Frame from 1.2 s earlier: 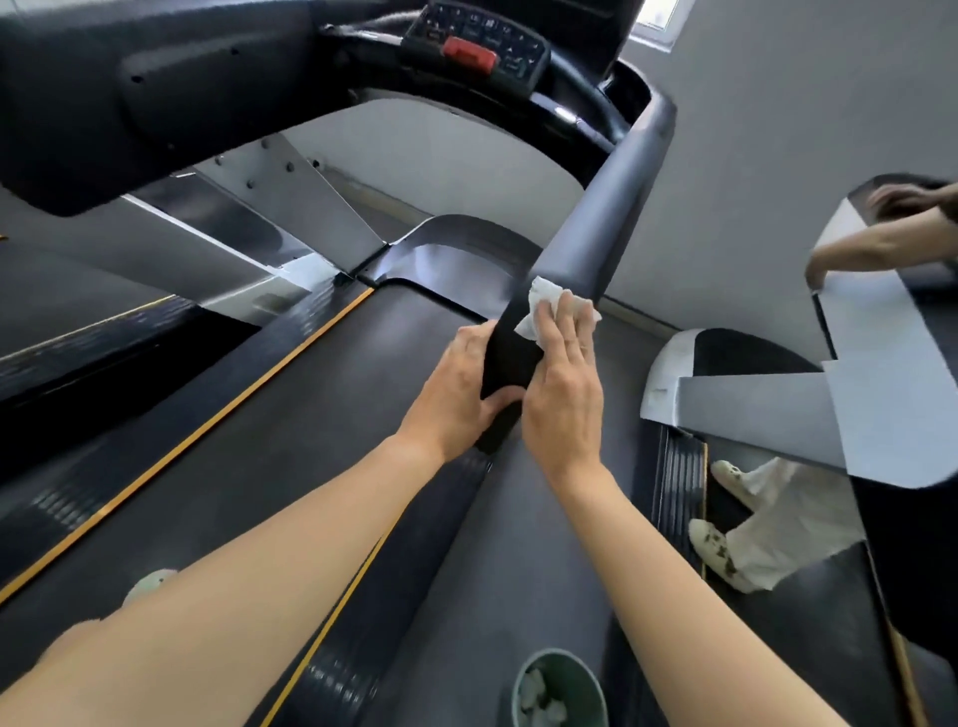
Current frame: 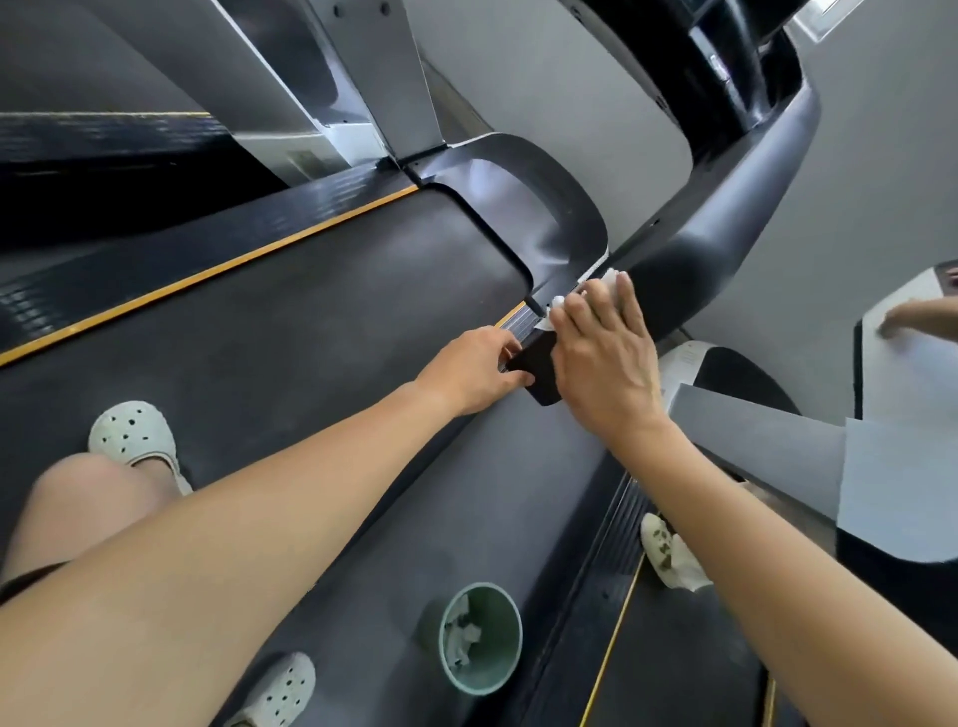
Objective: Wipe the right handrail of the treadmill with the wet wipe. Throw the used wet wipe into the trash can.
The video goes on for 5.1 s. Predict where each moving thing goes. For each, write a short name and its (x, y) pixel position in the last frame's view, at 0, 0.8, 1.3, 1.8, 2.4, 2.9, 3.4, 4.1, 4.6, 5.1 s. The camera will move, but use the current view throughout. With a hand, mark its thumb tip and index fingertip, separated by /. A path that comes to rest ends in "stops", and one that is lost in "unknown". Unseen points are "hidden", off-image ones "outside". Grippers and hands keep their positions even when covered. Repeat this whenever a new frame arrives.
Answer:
white wet wipe: (581, 298) (570, 326) (553, 368) (615, 328) (683, 304) (737, 235) (756, 220) (752, 216) (759, 242) (702, 390)
left hand: (532, 376)/(519, 356) (506, 358)/(518, 354) (510, 350)/(526, 339) (539, 329)/(531, 347) (589, 307)/(576, 312) (647, 283)/(643, 257) (683, 288)/(650, 250) (675, 287)/(643, 257) (684, 286)/(647, 251) (681, 364)/(723, 326)
right hand: (573, 331)/(576, 300) (591, 366)/(563, 328) (556, 406)/(540, 365) (588, 373)/(596, 322) (638, 337)/(678, 293) (710, 269)/(736, 232) (746, 240)/(745, 206) (744, 229)/(725, 199) (732, 272)/(753, 242) (708, 422)/(710, 386)

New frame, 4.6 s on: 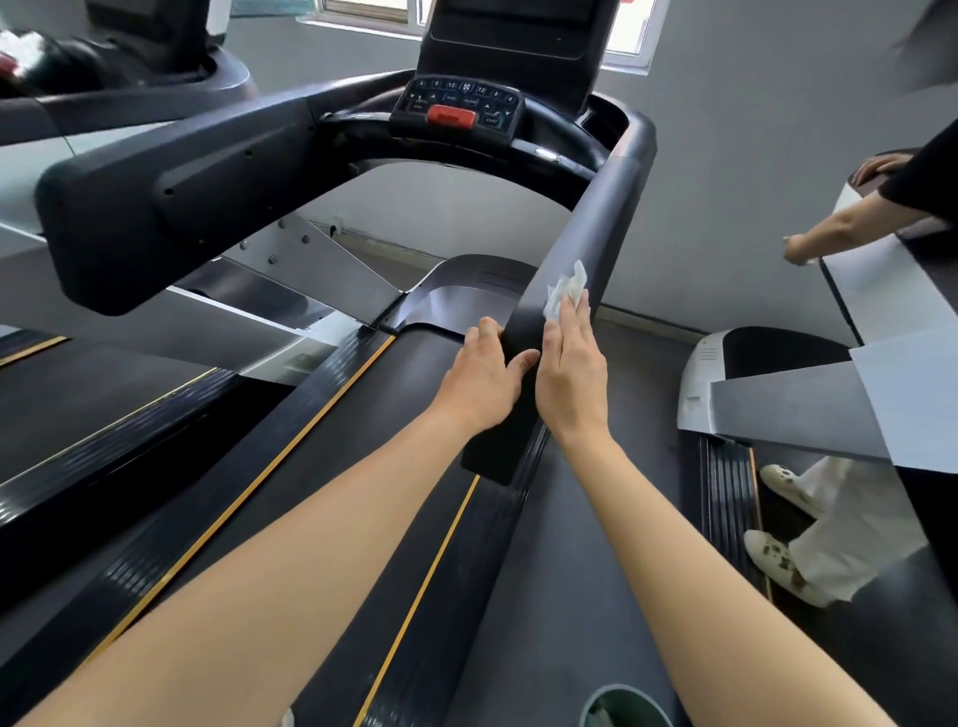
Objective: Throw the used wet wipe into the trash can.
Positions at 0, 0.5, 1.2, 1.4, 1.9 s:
white wet wipe: (567, 292) (594, 421) (690, 585) (725, 668) outside
left hand: (534, 349)/(502, 335) (551, 412)/(562, 371) (695, 593)/(694, 586) (728, 660)/(731, 657) outside
right hand: (557, 324)/(570, 292) (616, 444)/(597, 415) (705, 599)/(695, 577) (724, 671)/(719, 646) outside

